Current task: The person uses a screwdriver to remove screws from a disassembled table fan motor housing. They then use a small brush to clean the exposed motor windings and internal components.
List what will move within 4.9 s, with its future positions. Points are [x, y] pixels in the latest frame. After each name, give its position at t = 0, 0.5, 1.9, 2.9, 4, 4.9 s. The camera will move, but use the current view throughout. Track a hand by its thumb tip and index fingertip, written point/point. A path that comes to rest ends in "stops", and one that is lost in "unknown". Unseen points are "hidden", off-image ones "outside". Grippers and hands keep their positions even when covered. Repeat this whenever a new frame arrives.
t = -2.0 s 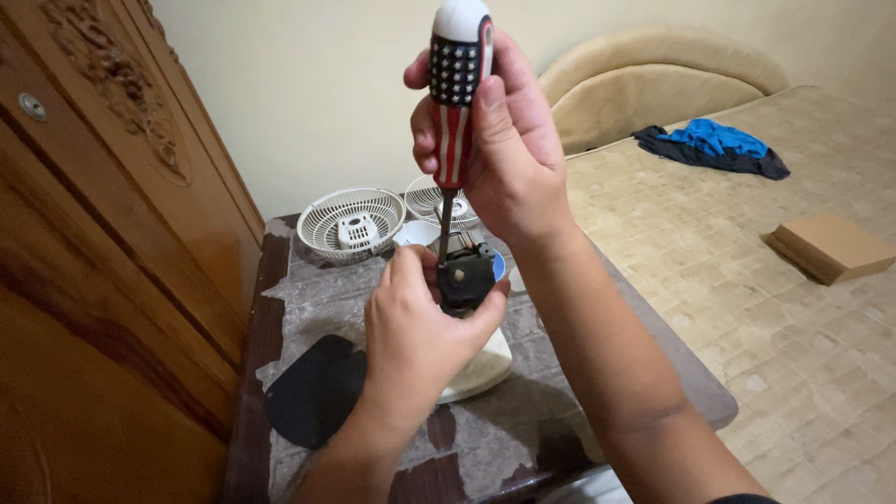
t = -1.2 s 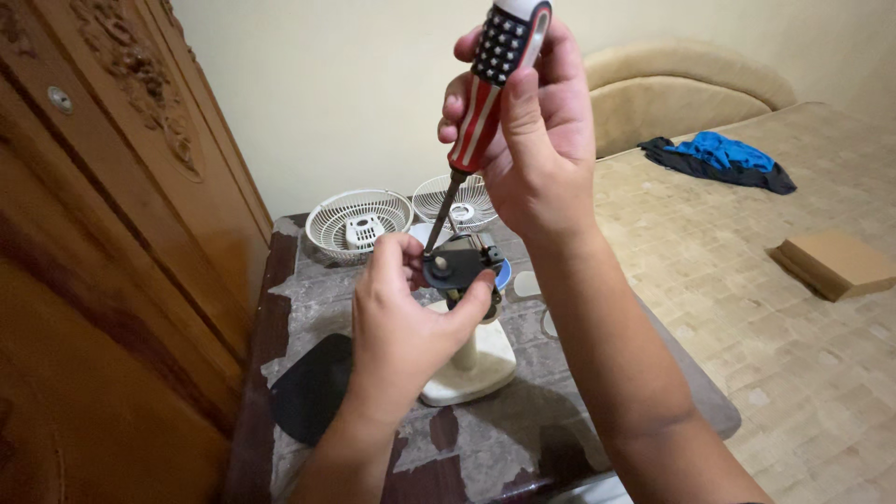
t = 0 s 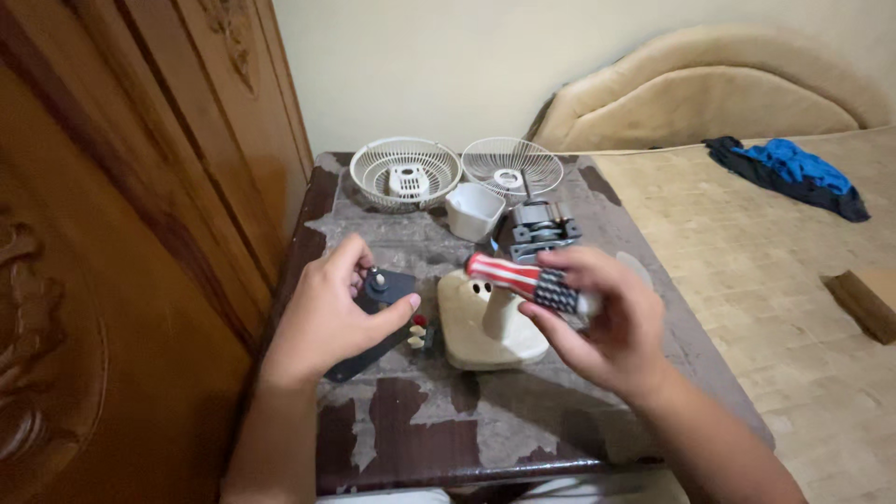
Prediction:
stars-and-stripes screwdriver: [510, 277] [431, 353] [406, 390] [416, 378] [407, 423] [407, 423]
dark gearbox cover with white pin: [388, 287] [361, 293] [368, 292] [375, 299] [434, 315] [416, 292]
left hand: [414, 302]/[368, 278] [386, 302]/[346, 288] [374, 288]/[356, 279] [369, 282]/[372, 280] [418, 305]/[424, 288] [401, 289]/[398, 279]
right hand: [528, 311]/[572, 275] [470, 394]/[501, 383] [435, 413]/[438, 395] [435, 427]/[423, 407] [447, 379]/[438, 339] [400, 347]/[413, 324]

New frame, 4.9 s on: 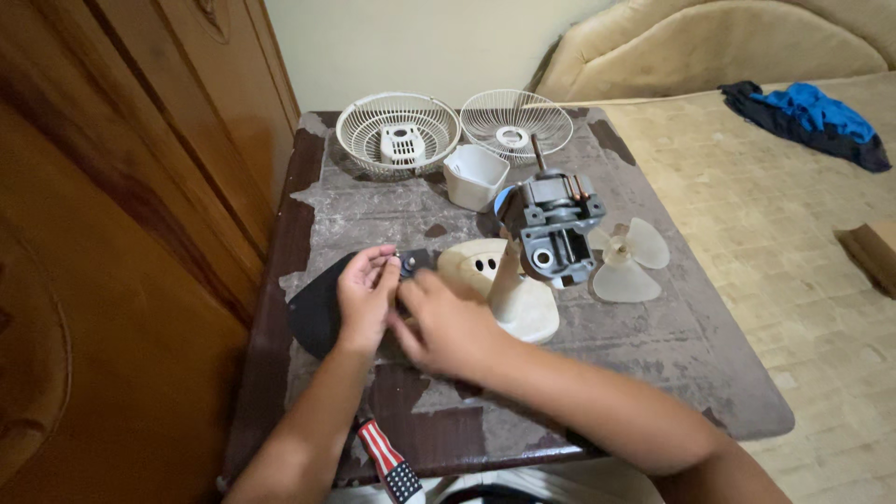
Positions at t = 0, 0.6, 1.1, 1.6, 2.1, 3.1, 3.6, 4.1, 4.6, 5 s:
stars-and-stripes screwdriver: [382, 452] [366, 451] [337, 352] [339, 296] [308, 295] [262, 294] stops
dark gearbox cover with white pin: [412, 263] [403, 255] [336, 229] [351, 235] [384, 246] hidden hidden hidden hidden hidden
left hand: [395, 261]/[392, 249] [385, 252]/[382, 242] [314, 230]/[310, 221] [333, 235]/[331, 224] [380, 246]/[380, 232] [383, 257]/[386, 246] [386, 263]/[386, 244] [386, 262]/[380, 240] stops
right hand: [394, 325]/[408, 300] [412, 502]/[358, 467] [350, 441]/[339, 404] [337, 372]/[327, 329] [390, 257]/[381, 236] [391, 260]/[390, 254] [389, 259]/[386, 251] stops

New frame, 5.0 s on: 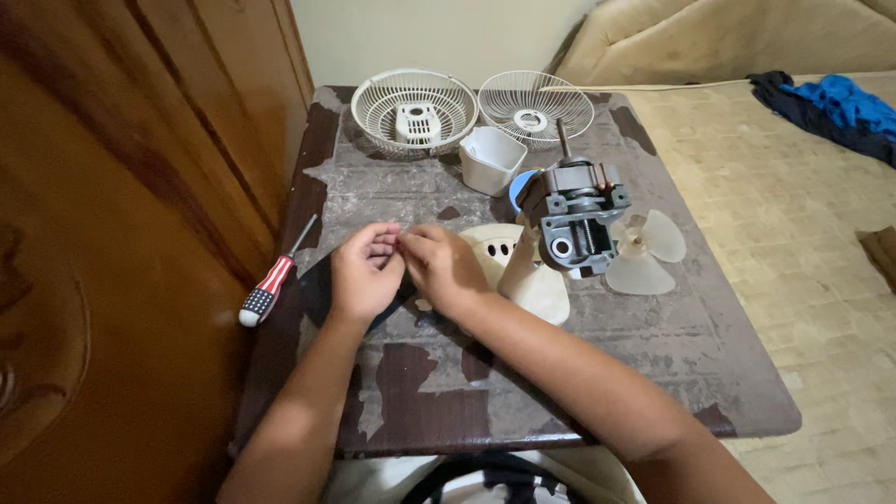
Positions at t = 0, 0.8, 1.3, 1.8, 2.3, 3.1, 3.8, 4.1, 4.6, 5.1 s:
right hand: [403, 252]/[399, 240] [403, 245]/[411, 231] stops

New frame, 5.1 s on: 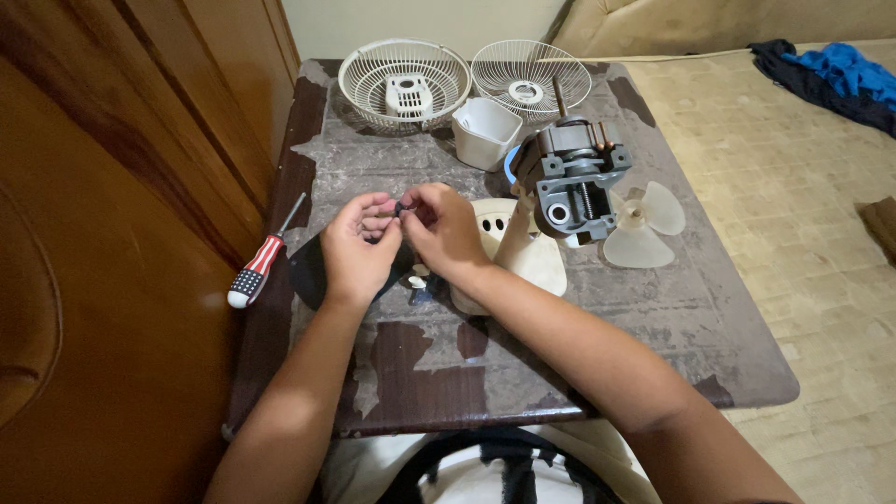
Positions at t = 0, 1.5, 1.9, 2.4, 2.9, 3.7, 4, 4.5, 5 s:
dark gearbox cover with white pin: [399, 209] [394, 216] [394, 214] [396, 214] [399, 219] [396, 225] [405, 222] [394, 197] [371, 229]
left hand: [399, 220]/[387, 196] [395, 224]/[389, 206] [393, 221]/[387, 203] [396, 224]/[390, 203] [398, 224]/[391, 203] [388, 222]/[389, 205] [392, 222]/[404, 205] [391, 199]/[396, 188] [331, 199]/[328, 177]
right hand: [405, 215]/[408, 203] [402, 221]/[399, 209] [401, 212]/[408, 204] [405, 217]/[405, 207] [404, 216]/[407, 210] [479, 343]/[462, 325] [577, 215]/[582, 198] [530, 186]/[531, 166] [524, 204]/[527, 184]

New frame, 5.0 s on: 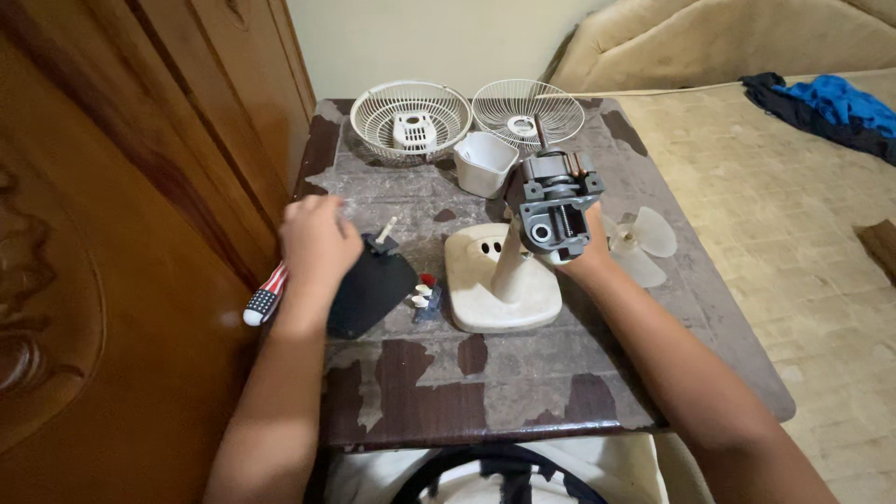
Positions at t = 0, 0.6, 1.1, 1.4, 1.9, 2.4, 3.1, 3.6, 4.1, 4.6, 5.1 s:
stars-and-stripes screwdriver: [272, 287] [314, 234] [328, 282] [337, 310] [333, 308] [329, 306] [335, 309] [303, 241] [298, 287] [313, 299] hidden
table fan stand with motor: [511, 260] [512, 257] [505, 253] [497, 254] [497, 195] [396, 113] [342, 113] [356, 128] [331, 129] [320, 143] [306, 155]
switch block with red and white buttons: [426, 295] [426, 295] [426, 295] [426, 295] [417, 295] [423, 253] [390, 235] [397, 237] hidden hidden hidden
left hand: [343, 221]/[340, 202] [312, 267]/[302, 246] [341, 257]/[332, 232] [349, 266]/[335, 231] [349, 256]/[327, 208] [354, 253]/[339, 222] [402, 261]/[365, 231] [336, 252]/[321, 246] [306, 247]/[280, 222] [328, 249]/[287, 225] [358, 210]/[295, 151]
right hand: [522, 224]/[524, 205] [509, 296]/[490, 260] [498, 287]/[490, 265] [488, 290]/[485, 268] [485, 224]/[494, 199] [380, 125]/[408, 103] [324, 121]/[361, 93] [336, 134]/[372, 120] [310, 144]/[353, 134] [303, 165]/[342, 149] [302, 181]/[326, 145]

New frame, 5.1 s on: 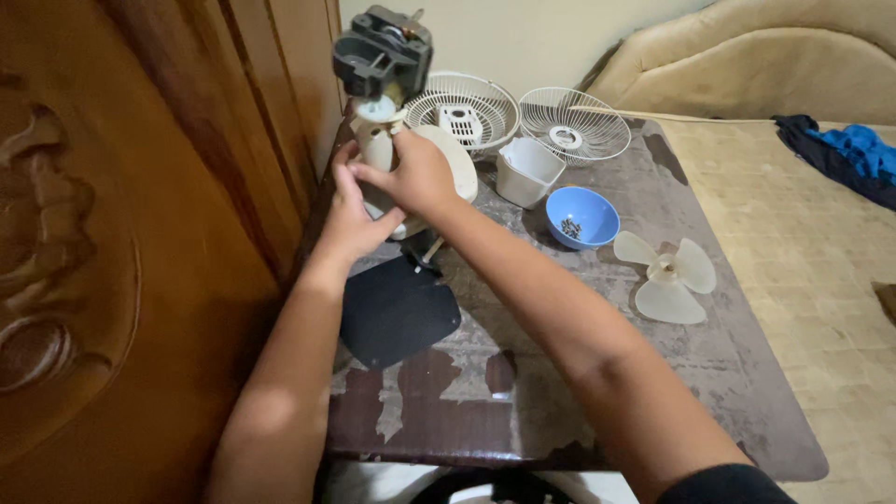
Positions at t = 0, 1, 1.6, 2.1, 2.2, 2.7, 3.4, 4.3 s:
stars-and-stripes screwdriver: hidden hidden [329, 293] [346, 286] [380, 283] [540, 264] [552, 250] [552, 250]
table fan stand with motor: [381, 147] [367, 160] [351, 161] [352, 160] [357, 162] [357, 158] [354, 154] [387, 150]
left hand: [405, 207]/[352, 138] [369, 182]/[343, 140] [356, 182]/[326, 135] [352, 182]/[322, 133] [354, 184]/[330, 138] [353, 177]/[331, 138] [355, 174]/[337, 142] [381, 168]/[372, 132]
right hand: [354, 171]/[382, 136] [361, 299]/[339, 254] [331, 311]/[314, 277] [377, 285]/[365, 272] [408, 294]/[404, 275] [541, 281]/[559, 277] [427, 279]/[426, 218] [425, 276]/[425, 237]

